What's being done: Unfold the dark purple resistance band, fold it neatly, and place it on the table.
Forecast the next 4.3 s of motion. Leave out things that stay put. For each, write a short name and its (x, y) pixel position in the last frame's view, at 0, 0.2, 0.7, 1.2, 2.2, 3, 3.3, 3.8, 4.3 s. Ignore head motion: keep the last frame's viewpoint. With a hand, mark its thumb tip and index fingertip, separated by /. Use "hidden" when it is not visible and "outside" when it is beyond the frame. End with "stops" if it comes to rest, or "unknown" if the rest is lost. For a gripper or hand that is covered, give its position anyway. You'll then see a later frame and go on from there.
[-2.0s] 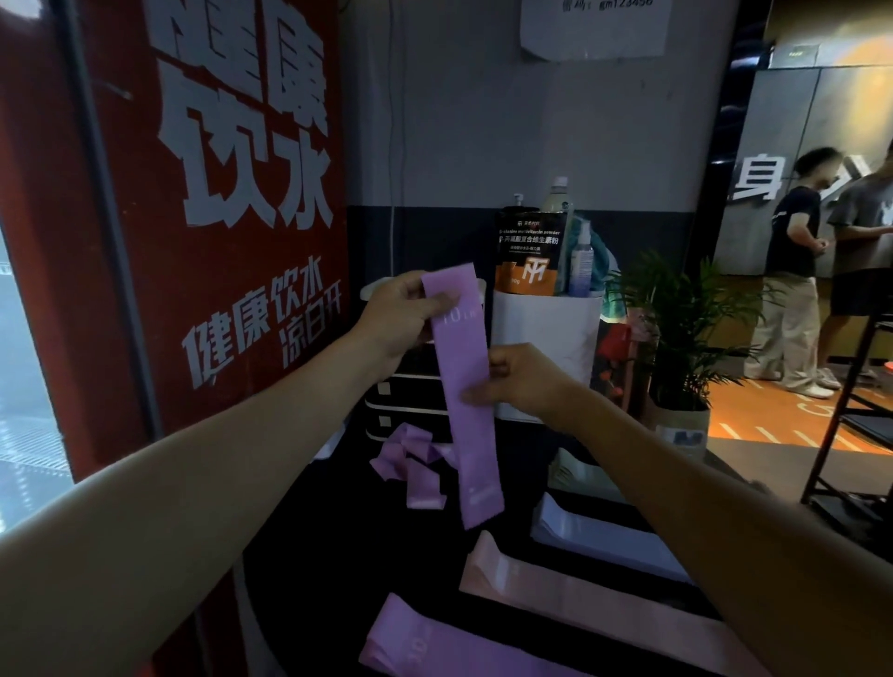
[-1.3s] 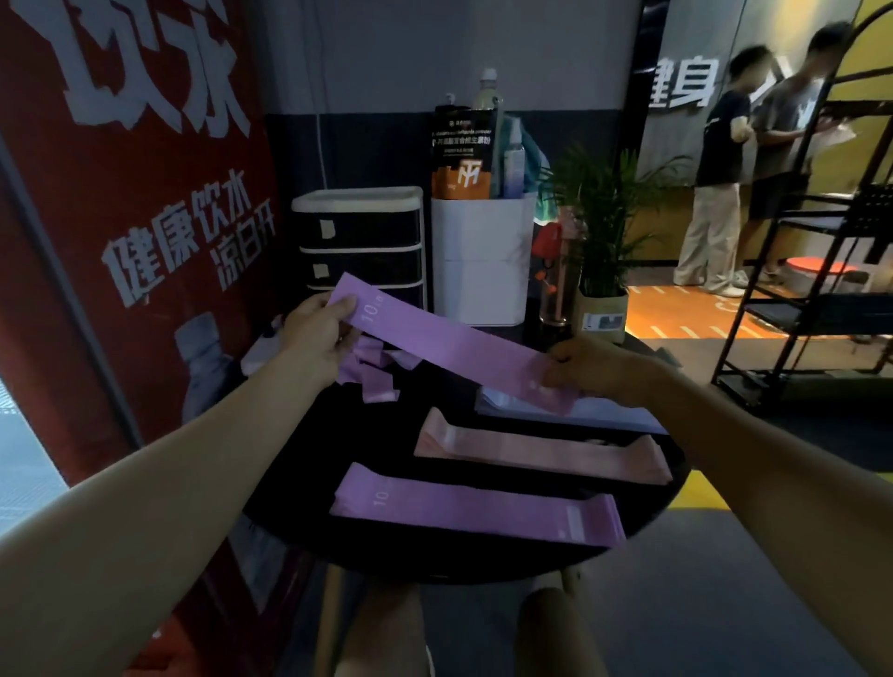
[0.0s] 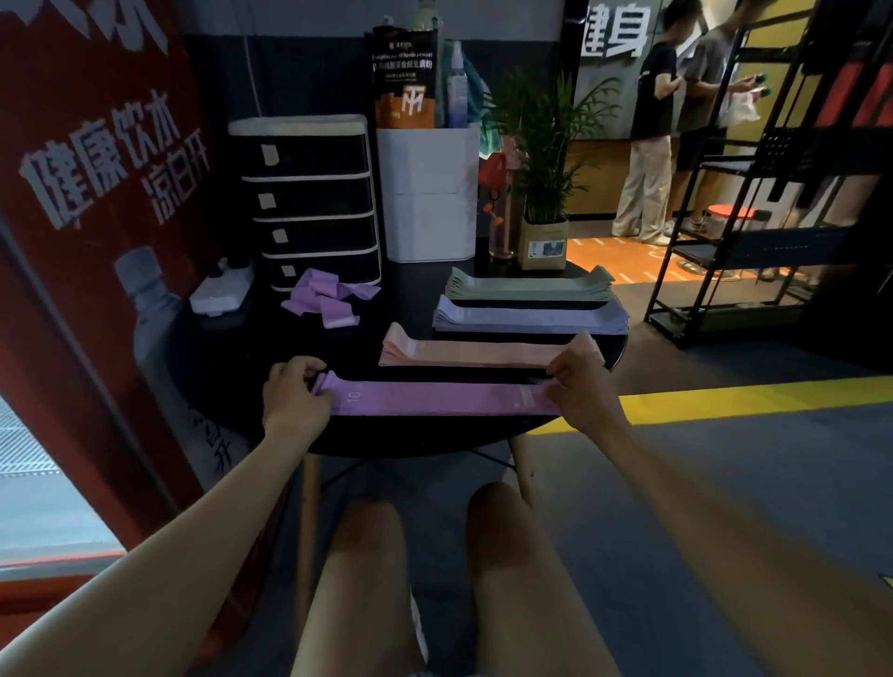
purple resistance band: (332, 307) (332, 307) (332, 307) (332, 307) (330, 306) (334, 273) (334, 281) (327, 266) (349, 254)
left hand: (324, 392)/(323, 369) (323, 390)/(337, 366) (321, 388)/(330, 365) (331, 377)/(319, 353) (316, 316)/(315, 302) (326, 284)/(325, 273) (327, 261)/(325, 260) (337, 240)/(349, 235) (334, 276)/(317, 284)
right hand: (558, 385)/(549, 375) (549, 378)/(540, 366) (457, 410)/(455, 378) (444, 377)/(448, 369) (347, 315)/(350, 306) (341, 253)/(332, 258) (354, 215)/(341, 223) (347, 188)/(331, 193) (425, 201)/(407, 206)

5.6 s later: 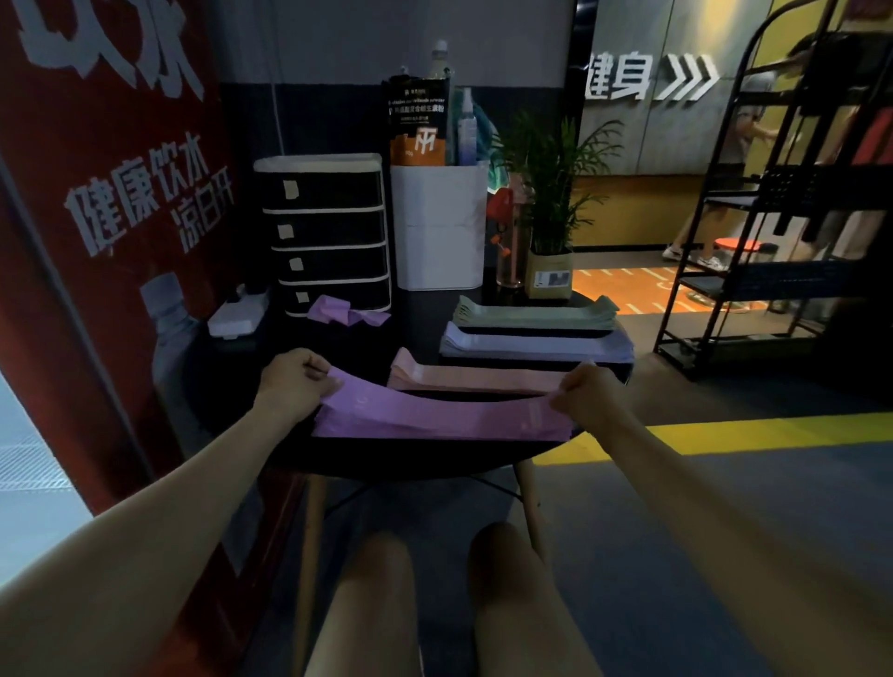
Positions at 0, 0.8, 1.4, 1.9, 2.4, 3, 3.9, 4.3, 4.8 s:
purple resistance band: (444, 415) (431, 421) (462, 423) (459, 423) (461, 421) (370, 414) stops
purple resistance band: (343, 311) (343, 311) (343, 311) (343, 311) (343, 311) (332, 300) (348, 308) (349, 274) (348, 239)
left hand: (338, 384)/(328, 374) (344, 438)/(343, 377) (343, 440)/(350, 390) (312, 435)/(320, 393) (311, 424)/(324, 386) (317, 327)/(320, 306) (331, 305)/(332, 288) (357, 257)/(355, 247) (350, 177)/(345, 166)
right hand: (556, 401)/(558, 394) (437, 429)/(437, 387) (380, 437)/(382, 401) (340, 441)/(346, 400) (337, 429)/(342, 399) (353, 321)/(353, 306) (372, 287)/(367, 293) (360, 221)/(352, 227) (370, 146)/(353, 148)

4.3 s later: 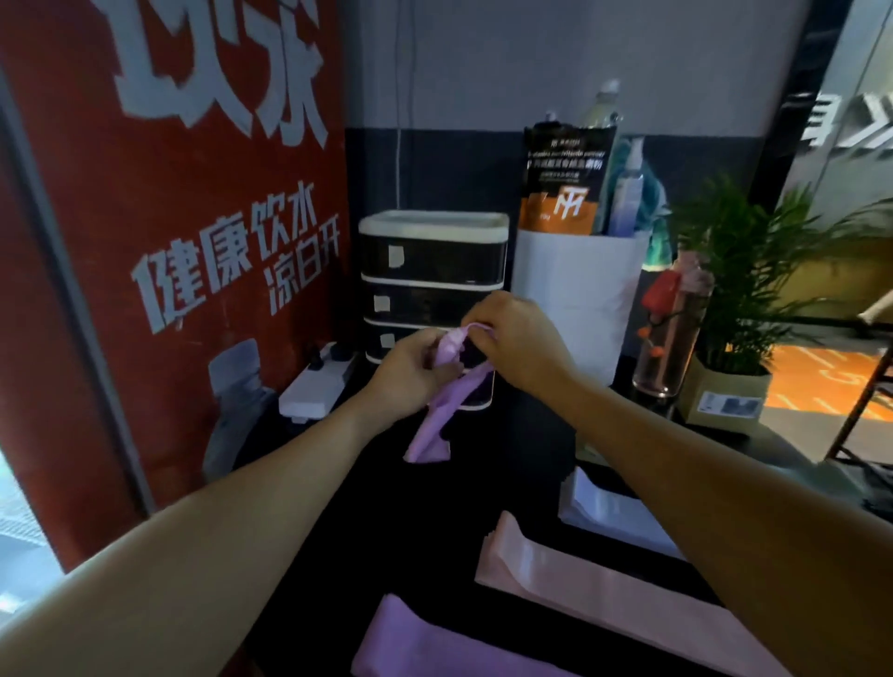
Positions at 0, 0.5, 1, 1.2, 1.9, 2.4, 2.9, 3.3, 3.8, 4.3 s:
purple resistance band: (448, 394) (456, 373) (472, 392) (452, 398) (598, 439) (588, 601) outside outside outside outside
left hand: (463, 366)/(462, 352) (474, 282)/(469, 262) (498, 218)/(512, 222) (519, 247)/(532, 252) (576, 486)/(580, 464) (419, 589)/(407, 596) (408, 592)/(390, 585) (408, 618)/(394, 599) outside/(490, 597) outside/(501, 615)
right hand: (475, 324)/(463, 327) (513, 235)/(486, 235) (530, 252)/(513, 210) (528, 234)/(527, 258) (742, 348)/(732, 353) (841, 601)/(873, 618) outside outside outside/(628, 661) outside

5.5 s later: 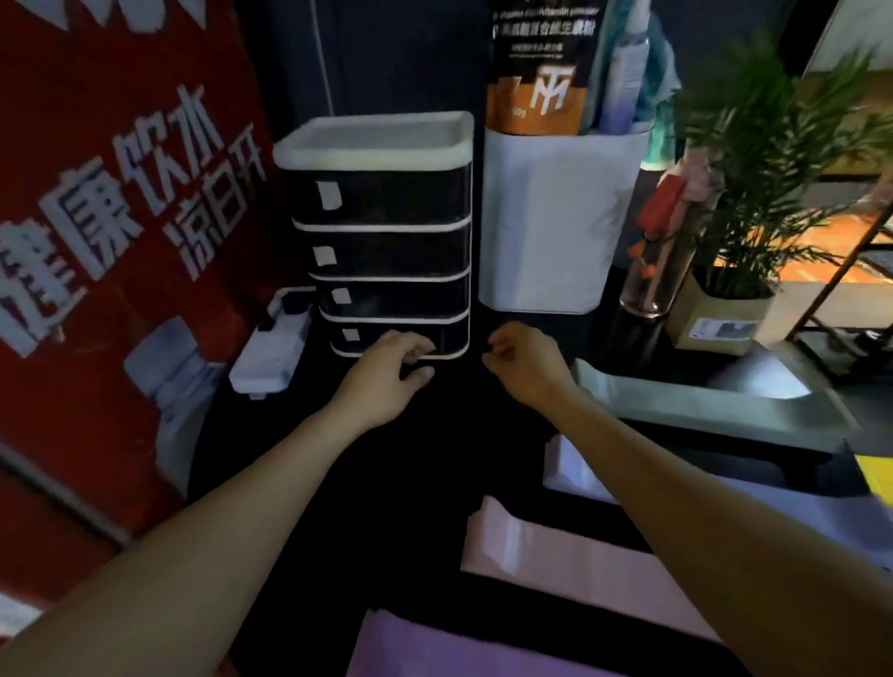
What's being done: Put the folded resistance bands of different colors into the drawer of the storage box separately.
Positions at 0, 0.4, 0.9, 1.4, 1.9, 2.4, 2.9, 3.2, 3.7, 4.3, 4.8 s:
purple resistance band: (467, 656) (467, 656) (467, 656) (467, 656) (467, 656) (467, 656) (467, 656) (467, 656) outside outside outside
dark translucent drawer: (380, 195) (380, 195) (373, 198) (370, 212) (362, 220) (359, 235) (354, 241) stops
left hand: (432, 365)/(436, 344) (390, 290)/(392, 277) (336, 213)/(283, 189) (325, 205)/(303, 189) (292, 218)/(261, 195) (281, 235)/(252, 196) (296, 325)/(275, 302) (376, 502)/(361, 471) (384, 646)/(364, 622) (434, 645)/(425, 629) (622, 647)/outside
right hand: (486, 355)/(490, 343) (466, 285)/(477, 280) (430, 204)/(472, 193) (420, 194)/(448, 176) (413, 227)/(458, 206) (410, 244)/(455, 223) (458, 303)/(493, 282) (527, 512)/(545, 492) outside (516, 674)/(537, 641) outside

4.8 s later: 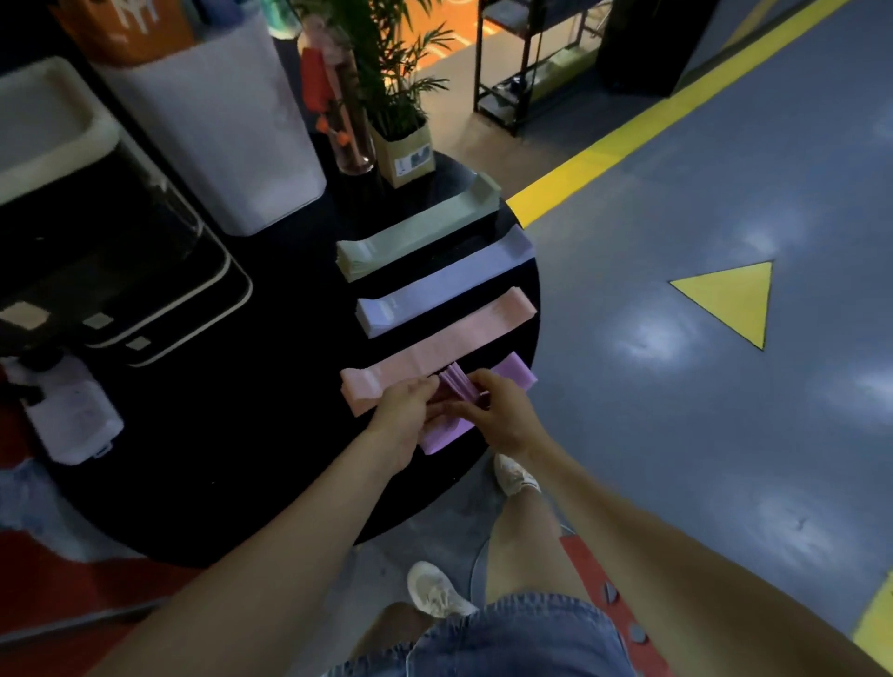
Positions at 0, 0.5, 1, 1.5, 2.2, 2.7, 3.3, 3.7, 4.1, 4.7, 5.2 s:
purple resistance band: (472, 398) (482, 383) (481, 387) (443, 363) (14, 173) outside (38, 232) (39, 238) (39, 238) hidden hidden
dark translucent drawer: (77, 279) (77, 279) (77, 279) (77, 279) (77, 279) (77, 279) (77, 279) (88, 273) (74, 258) (65, 215) (65, 217)
left hand: (437, 382)/(454, 388) (441, 420)/(425, 417) (440, 426)/(429, 421) (404, 396)/(397, 381) outside outside (39, 257)/(22, 237) (74, 294)/(89, 255) (34, 252)/(65, 244) (21, 231)/outside (19, 231)/outside
right hand: (449, 401)/(456, 391) (517, 386)/(519, 371) (515, 384)/(520, 380) (487, 358)/(496, 359) (182, 179)/(208, 157) (97, 205)/(103, 204) (97, 215)/(130, 211) (126, 220)/(120, 189) (152, 221)/(139, 188) (121, 189)/(110, 131) (121, 183)/(114, 137)

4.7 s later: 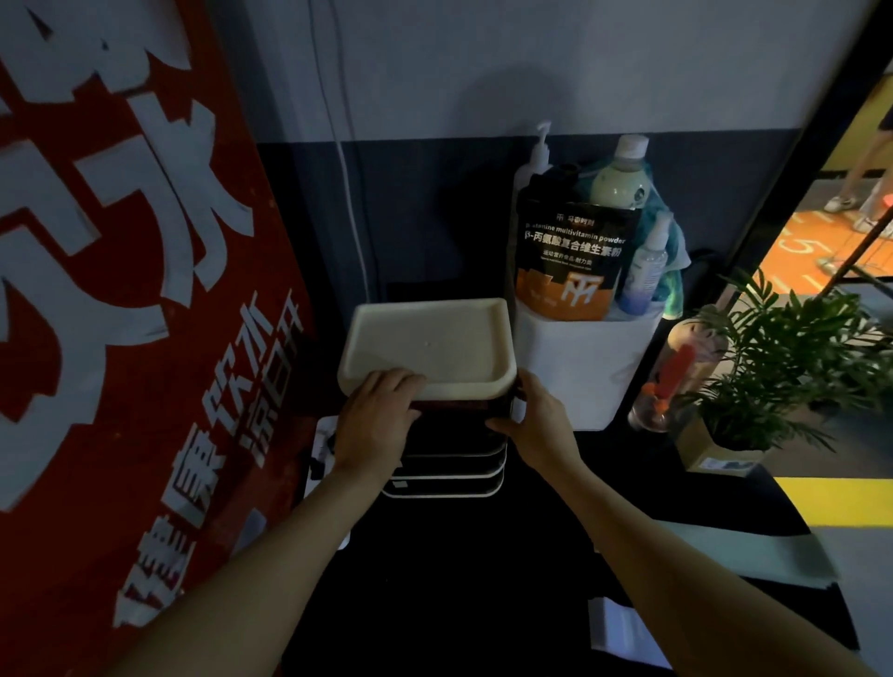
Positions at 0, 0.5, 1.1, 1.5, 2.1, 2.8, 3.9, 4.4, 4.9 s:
dark translucent drawer: (446, 441) (446, 441) (434, 442) (438, 453) (434, 472) (432, 480) (412, 481) stops
left hand: (415, 420)/(422, 387) (413, 418)/(423, 391) (382, 476)/(360, 431) (394, 461)/(367, 427) (371, 484)/(356, 474) (364, 510)/(348, 495) outside outside outside
right hand: (491, 420)/(509, 371) (492, 413)/(509, 375) (479, 456)/(496, 425) (479, 457)/(494, 417) (483, 483)/(504, 470) (485, 508)/(504, 489) outside outside outside

